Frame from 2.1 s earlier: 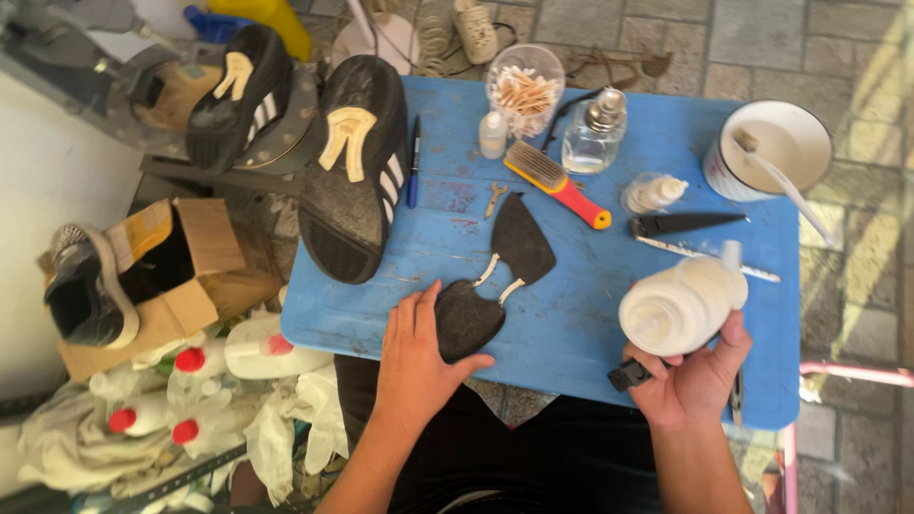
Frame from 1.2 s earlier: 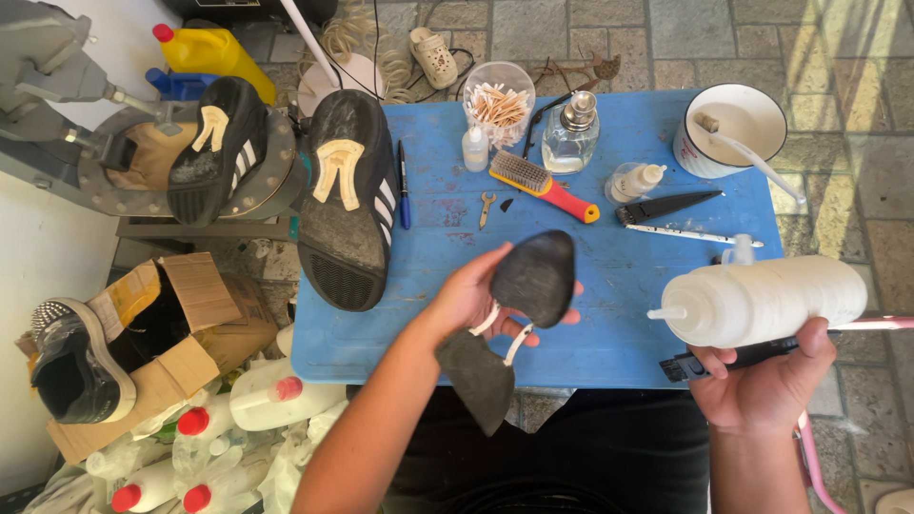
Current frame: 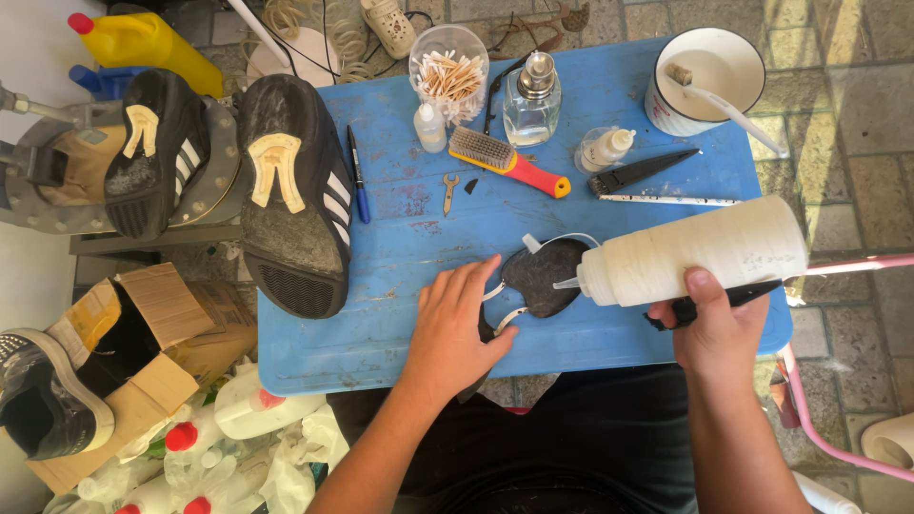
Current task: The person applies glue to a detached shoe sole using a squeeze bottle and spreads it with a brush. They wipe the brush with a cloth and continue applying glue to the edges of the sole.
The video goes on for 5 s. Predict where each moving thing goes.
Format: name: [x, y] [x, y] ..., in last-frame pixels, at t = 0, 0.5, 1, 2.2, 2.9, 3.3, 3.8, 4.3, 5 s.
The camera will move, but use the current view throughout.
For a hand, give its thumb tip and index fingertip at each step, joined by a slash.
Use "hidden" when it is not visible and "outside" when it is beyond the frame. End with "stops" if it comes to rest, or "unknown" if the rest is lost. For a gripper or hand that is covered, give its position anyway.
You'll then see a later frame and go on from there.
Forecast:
large white glue squeeze bottle: [691, 254] [657, 266] [668, 259] [648, 261] [667, 261] [688, 259] [687, 252] [682, 236] [679, 254]
black glue brush: [714, 301] [695, 308] [685, 308] [685, 303] [697, 308] [711, 313] [701, 307] [708, 287] [679, 307]
left hand: [510, 330]/[494, 257] [501, 316]/[509, 255] [511, 313]/[494, 278] [507, 309]/[491, 286] [507, 309]/[485, 297] [507, 310]/[483, 299] [510, 310]/[481, 305] [511, 309]/[488, 295] [501, 317]/[487, 283]
right hand: [695, 268]/[695, 247] [655, 280]/[662, 265] [671, 268]/[666, 259] [641, 271]/[646, 264] [650, 275]/[669, 259] [661, 275]/[697, 251] [645, 264]/[669, 256] [670, 237]/[677, 236] [711, 255]/[675, 248]

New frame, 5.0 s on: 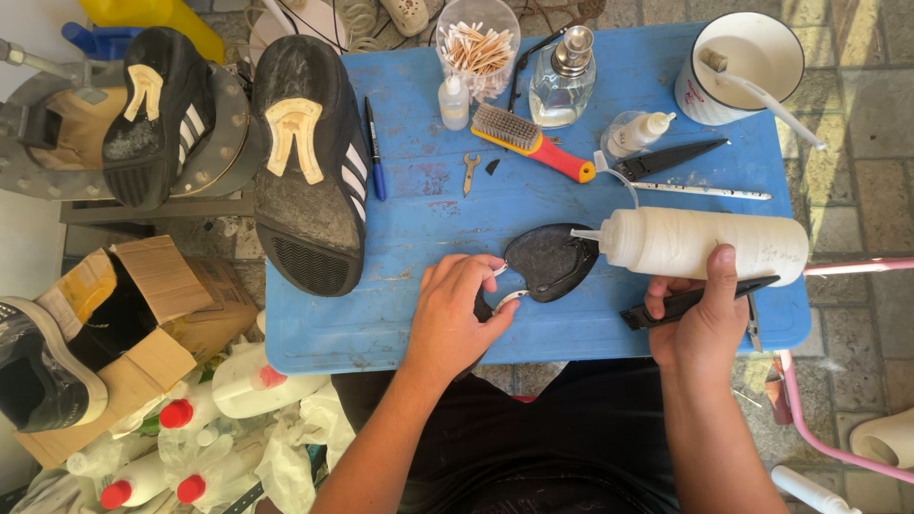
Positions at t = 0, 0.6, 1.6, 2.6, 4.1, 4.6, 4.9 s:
black detached shoe sole: [531, 270] [528, 268] [528, 266] [528, 287] [535, 295] [529, 304] [537, 306]
large white glue squeeze bottle: [701, 246] [662, 268] [724, 180] [736, 181] stops
black glue brush: [695, 300] [666, 317] [677, 264] [574, 240] [594, 273] [625, 272] [612, 286]
left hand: [513, 304]/[502, 268] [514, 307]/[500, 276] [537, 305]/[508, 225] [511, 265]/[502, 240] [515, 274]/[497, 253] [508, 274]/[494, 254] [513, 285]/[496, 246]
right hand: [733, 248]/[694, 241] [620, 283]/[653, 264] [766, 204]/[645, 192] [556, 250]/[566, 235] [576, 269]/[595, 260] [600, 265]/[622, 258] [583, 282]/[604, 272]

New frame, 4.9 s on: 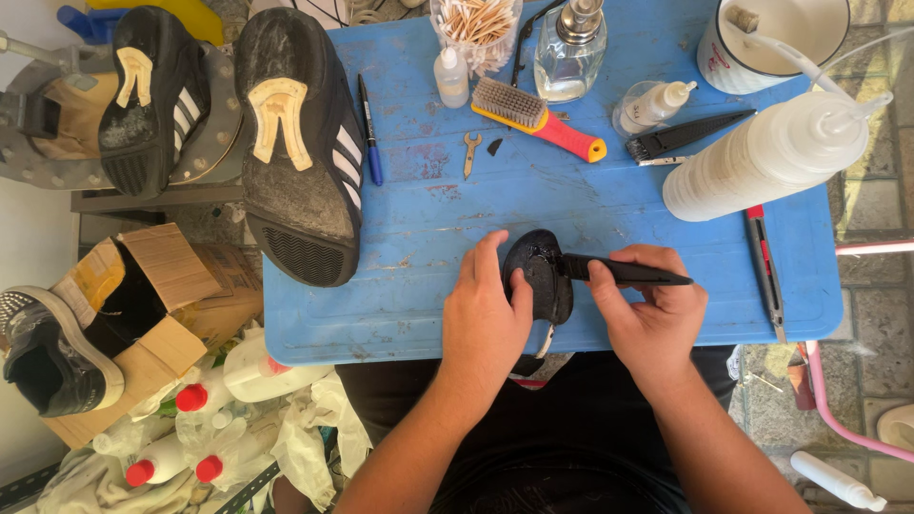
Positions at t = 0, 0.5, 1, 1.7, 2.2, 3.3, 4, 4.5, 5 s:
black glue brush: [623, 271] [614, 276] [635, 274] [632, 289] [629, 301] [626, 264] [615, 272] [603, 275] [599, 271]
right hand: [593, 268]/[615, 257] [593, 273]/[612, 266] [607, 268]/[629, 261] [604, 277]/[623, 274] [601, 288]/[620, 292] [602, 266]/[619, 257] [589, 268]/[611, 260] [568, 268]/[583, 258] [562, 268]/[574, 251]

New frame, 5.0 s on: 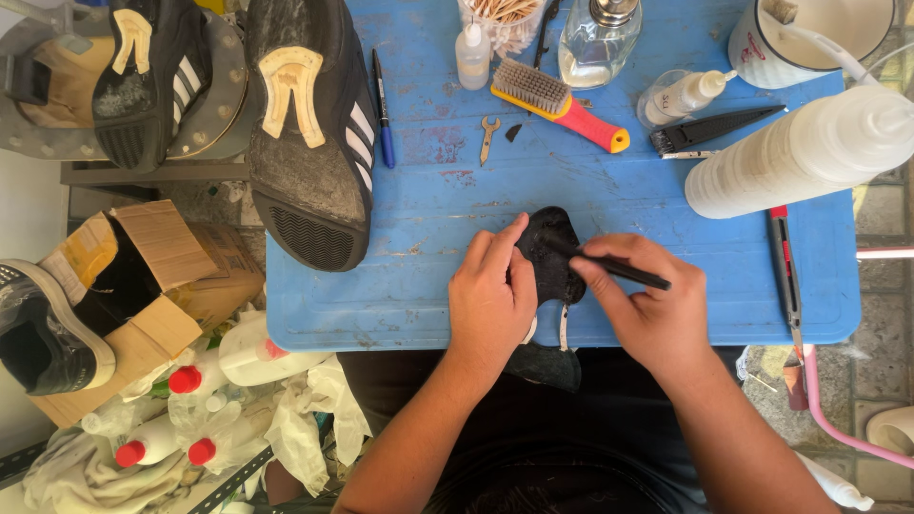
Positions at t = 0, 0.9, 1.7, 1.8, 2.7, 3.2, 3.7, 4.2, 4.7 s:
black detached shoe sole: [551, 278] [553, 281] [552, 280] [549, 279] [554, 275] [552, 254] stops
large white glue squeeze bottle: [798, 154] [798, 154] [798, 154] [798, 154] [798, 154] [798, 154] [798, 154] [797, 149] [735, 201]
black glue brush: [614, 266] [613, 278] [612, 276] [593, 285] [634, 236] [603, 232] [759, 289] [711, 261] [751, 262]
left hand: [517, 252]/[524, 218] [516, 253]/[524, 221] [514, 248]/[520, 227] [513, 249]/[519, 228] [562, 217]/[577, 204] [543, 310]/[514, 240] [512, 284]/[517, 234] [510, 283]/[513, 239] [514, 282]/[508, 240]
right hand: [576, 262]/[589, 245] [586, 274]/[602, 267] [588, 274]/[587, 251] [579, 285]/[575, 263] [635, 255]/[643, 220] [604, 248]/[613, 215] [776, 304]/[788, 289] [830, 200]/[701, 164] [744, 221]/[735, 207]

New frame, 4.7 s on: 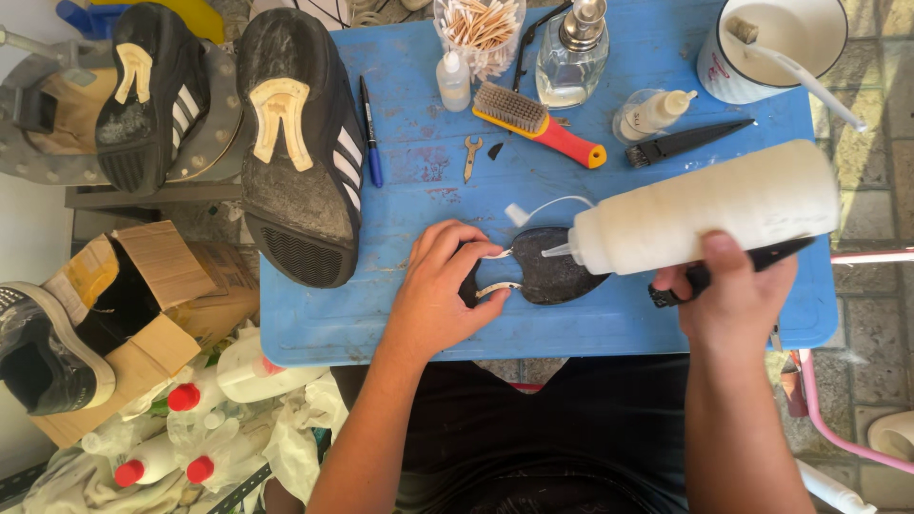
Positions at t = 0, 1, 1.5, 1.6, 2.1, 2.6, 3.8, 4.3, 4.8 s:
large white glue squeeze bottle: [703, 213] [642, 211] [677, 209] [687, 210] [706, 224] [727, 239] [716, 246] [729, 188] [716, 174]
black glue brush: [728, 270] [678, 264] [711, 268] [719, 271] [734, 289] [741, 297] [700, 313] [691, 292] [665, 295]
right hand: [718, 230]/[712, 217] [625, 239]/[674, 199] [650, 235]/[716, 194] [654, 239]/[724, 197] [658, 256]/[754, 211] [747, 249]/[732, 239] [789, 250]/[724, 233] [751, 202]/[690, 185] [747, 223]/[644, 229]

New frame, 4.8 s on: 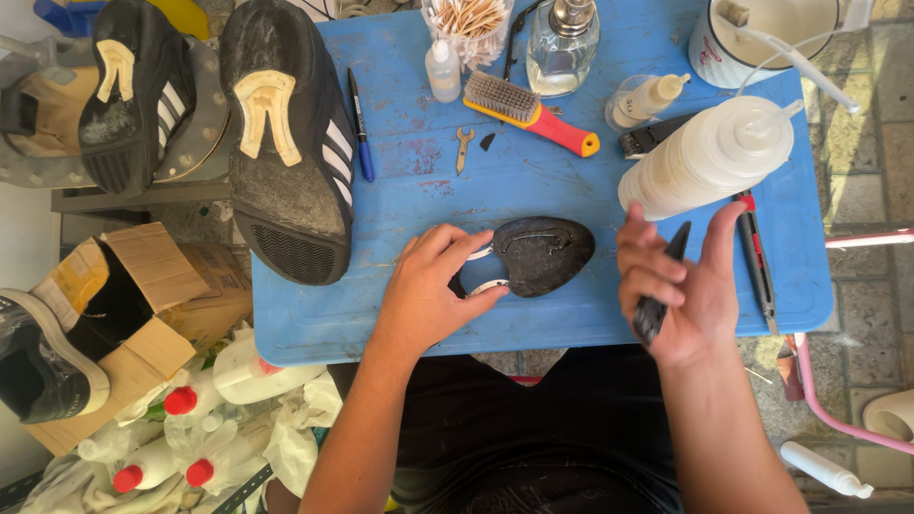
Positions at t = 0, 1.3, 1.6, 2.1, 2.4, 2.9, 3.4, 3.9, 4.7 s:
black glue brush: [661, 283] [602, 235] [619, 246] [637, 241] [640, 241] [596, 243] [592, 248] [594, 239] [572, 250]
right hand: [741, 208]/[639, 217] [588, 240]/[606, 231] [596, 247]/[617, 238] [606, 250]/[641, 216] [610, 250]/[633, 230] [578, 247]/[591, 237] [567, 253]/[575, 242] [572, 242]/[576, 233] [557, 256]/[560, 248]

